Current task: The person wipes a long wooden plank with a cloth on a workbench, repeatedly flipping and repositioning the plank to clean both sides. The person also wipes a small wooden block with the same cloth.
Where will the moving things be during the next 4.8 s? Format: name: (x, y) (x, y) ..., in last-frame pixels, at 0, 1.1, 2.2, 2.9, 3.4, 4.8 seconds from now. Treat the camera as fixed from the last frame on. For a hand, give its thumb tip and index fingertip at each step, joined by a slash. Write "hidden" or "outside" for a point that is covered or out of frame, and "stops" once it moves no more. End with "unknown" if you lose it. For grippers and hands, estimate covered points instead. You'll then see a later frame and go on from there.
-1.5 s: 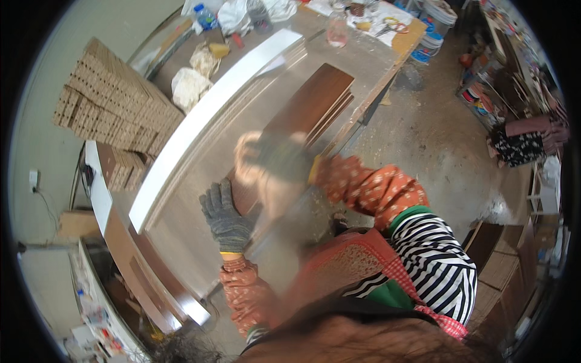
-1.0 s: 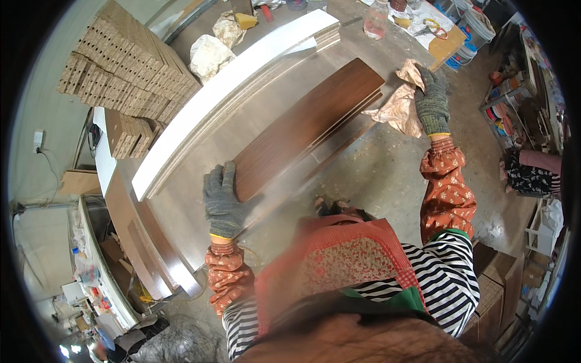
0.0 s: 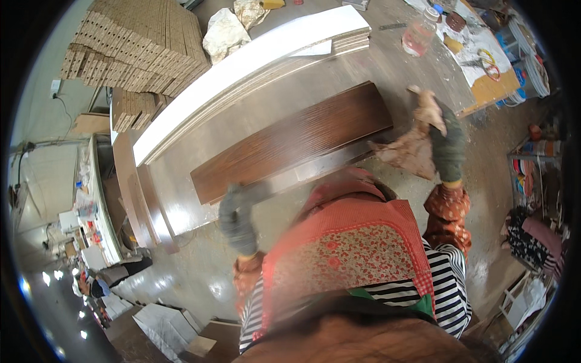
stained beige cloth: (416, 136) (419, 75) (211, 239) (183, 200) (185, 149) (186, 155)
small cup of brown putty: hidden (438, 11) (438, 11) (438, 11) (438, 11) (448, 3)
left hand: (251, 205)/(243, 194) (246, 213)/(226, 205) (218, 241)/(210, 237) (185, 204)/(175, 197) (184, 160)/(166, 154) (453, 7)/outside
right hand: (430, 120)/(434, 102) (422, 71)/(417, 50) (302, 158)/(292, 149) (344, 99)/(339, 90) (396, 87)/(394, 71) (490, 19)/(488, 15)

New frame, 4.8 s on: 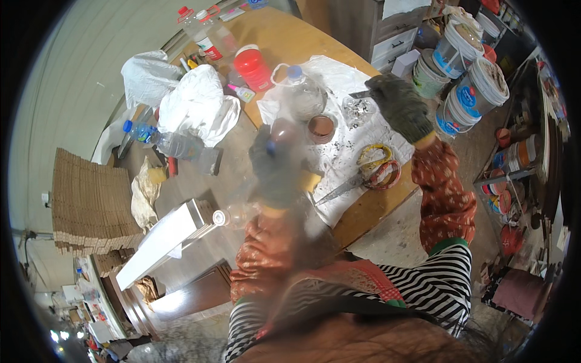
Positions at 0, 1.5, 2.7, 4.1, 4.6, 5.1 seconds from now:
small cup of brown putty: (283, 132) (240, 307) (275, 261) (276, 252) (273, 251) (280, 256)
dark narrow metal blade: (360, 94) (232, 323) (292, 167) stops
left hand: (285, 142)/(270, 130) (252, 299)/(229, 295) (283, 257)/(272, 247) (288, 252)/(274, 240) (284, 246)/(280, 240) (291, 248)/(276, 240)
right hand: (373, 94)/(370, 87) (247, 323)/(242, 316) (345, 157)/(341, 143) (308, 171)/(314, 165) (308, 165)/(319, 164) (311, 229)/(306, 218)

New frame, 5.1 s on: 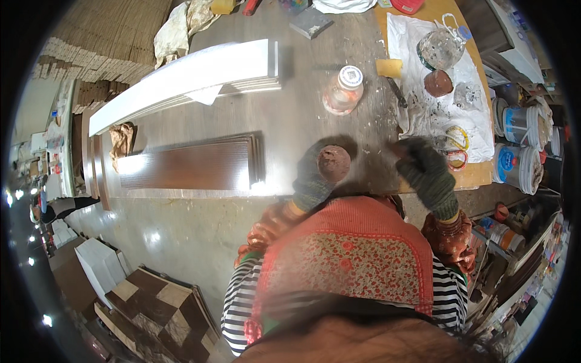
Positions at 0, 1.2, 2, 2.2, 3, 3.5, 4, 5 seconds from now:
small cup of brown putty: (333, 163) (338, 203) (332, 197) (332, 194) (380, 160) (419, 100) (414, 92) (404, 113)
small putty-coated scraper: (396, 150) (337, 194) (338, 199) (337, 194) (408, 163) (451, 92) (428, 86) (434, 115)
left hand: (342, 162)/(332, 144) (355, 195)/(341, 179) (351, 201)/(328, 176) (348, 195)/(328, 171) (393, 173)/(384, 149) (432, 112)/(426, 102) (424, 103)/(418, 98) (408, 117)/(402, 98)
right hand: (403, 157)/(402, 144) (355, 195)/(352, 187) (351, 201)/(341, 192) (355, 197)/(353, 185) (418, 176)/(415, 164) (457, 104)/(456, 97) (436, 99)/(435, 96) (443, 125)/(446, 119)

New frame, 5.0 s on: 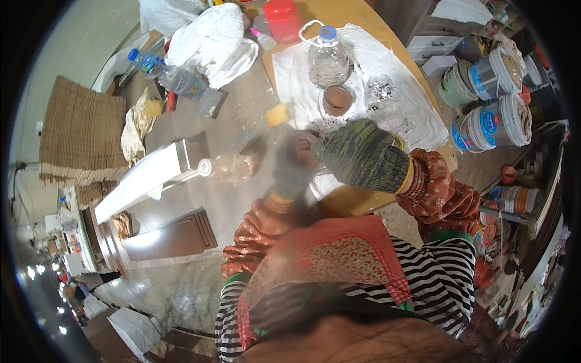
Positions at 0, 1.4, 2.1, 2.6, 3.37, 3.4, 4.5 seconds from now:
small cup of brown putty: (306, 150) (243, 258) (250, 254) (245, 266) (245, 266) (246, 265) (251, 258)
small putty-coated scraper: (313, 147) (242, 255) hidden hidden (237, 272) (236, 273) hidden
left hand: (313, 150)/(298, 137) (243, 253)/(232, 253) (259, 253)/(240, 248) (259, 260)/(233, 258) (260, 263)/(237, 257) (260, 262)/(238, 256) (256, 257)/(239, 255)
right hand: (327, 151)/(332, 142) (247, 253)/(248, 241) (251, 244)/(254, 235) (254, 262)/(256, 256) (239, 261)/(238, 252) stops

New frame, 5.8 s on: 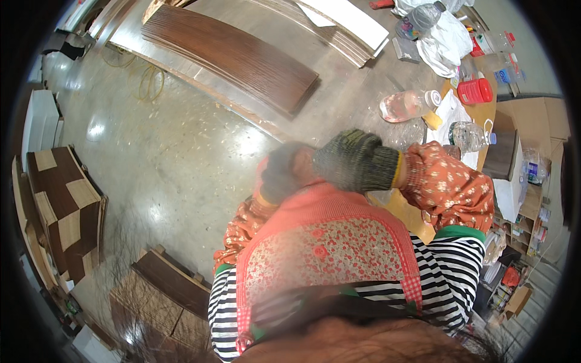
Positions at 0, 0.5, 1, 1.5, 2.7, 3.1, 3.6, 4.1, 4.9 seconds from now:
small cup of brown putty: (306, 165) (303, 163) (303, 162) (296, 158) (300, 164) (302, 169) (293, 159) (294, 162) (295, 164)
small putty-coated scraper: hidden hidden hidden hidden hidden (313, 163) (298, 160) hidden hidden
left hand: (312, 166)/(297, 144) (313, 175)/(295, 146) (308, 171)/(288, 144) (306, 169)/(285, 144) (306, 169)/(290, 148) (308, 172)/(293, 148) (299, 159)/(286, 144) (301, 166)/(283, 144) (305, 169)/(286, 145)
right hand: (331, 161)/(335, 147) (322, 171)/(326, 160) (320, 165)/(323, 157) (321, 160)/(327, 157) (326, 153)/(332, 143) (325, 158)/(328, 147) (318, 158)/(328, 146) (311, 165)/(312, 152) (318, 158)/(324, 148)

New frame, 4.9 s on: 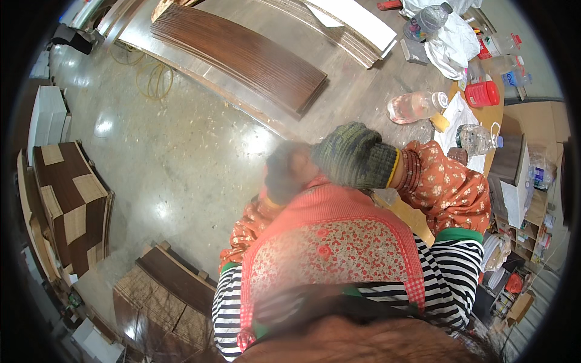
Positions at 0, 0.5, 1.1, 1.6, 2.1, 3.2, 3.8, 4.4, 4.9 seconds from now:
small cup of brown putty: (302, 163) (300, 161) (301, 164) (334, 162) (375, 168) (426, 141) (436, 141) (421, 129) (430, 138)
small putty-coated scraper: hidden (310, 159) (315, 158) (348, 170) (402, 184) (460, 155) (457, 157) (451, 147) (456, 156)
left hand: (312, 169)/(294, 145) (310, 165)/(299, 145) (316, 179)/(310, 146) (337, 166)/(338, 143) (372, 158)/(381, 162) (428, 151)/(429, 134) (433, 155)/(442, 130) (417, 142)/(425, 115) (429, 152)/(432, 138)
right hand: (325, 158)/(331, 148) (324, 171)/(332, 156) (333, 162)/(340, 159) (368, 175)/(373, 172) (417, 193)/(422, 193) (456, 164)/(453, 165) (451, 164)/(450, 162) (447, 153)/(446, 151) (456, 159)/(451, 162)

